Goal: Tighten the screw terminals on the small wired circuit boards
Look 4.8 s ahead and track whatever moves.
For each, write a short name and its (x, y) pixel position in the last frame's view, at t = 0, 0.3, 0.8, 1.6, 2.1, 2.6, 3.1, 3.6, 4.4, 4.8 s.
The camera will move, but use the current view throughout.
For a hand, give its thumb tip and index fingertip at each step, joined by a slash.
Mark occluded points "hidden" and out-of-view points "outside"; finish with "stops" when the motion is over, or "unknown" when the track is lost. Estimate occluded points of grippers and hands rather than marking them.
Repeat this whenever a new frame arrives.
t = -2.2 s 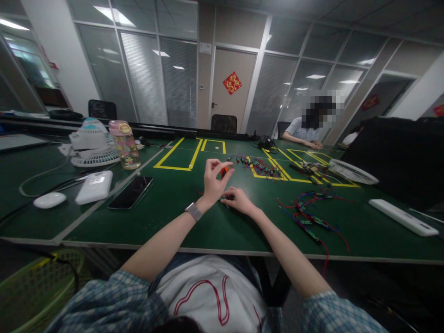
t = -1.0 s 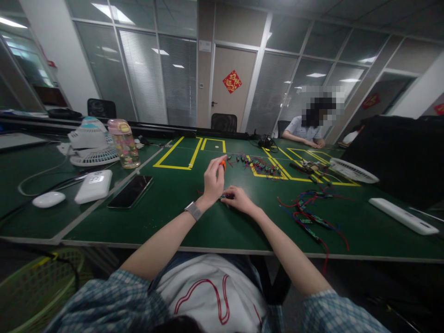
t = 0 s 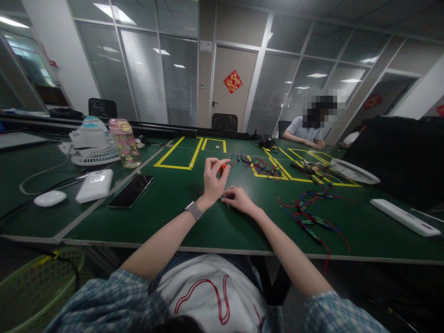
left hand: (226, 166)/(230, 161) (225, 165)/(229, 158) (224, 165)/(229, 156) (229, 166)/(229, 160) (226, 165)/(229, 160) (224, 165)/(226, 158) (228, 165)/(228, 161) (217, 162)/(224, 156) (221, 163)/(227, 158) (224, 164)/(227, 159)

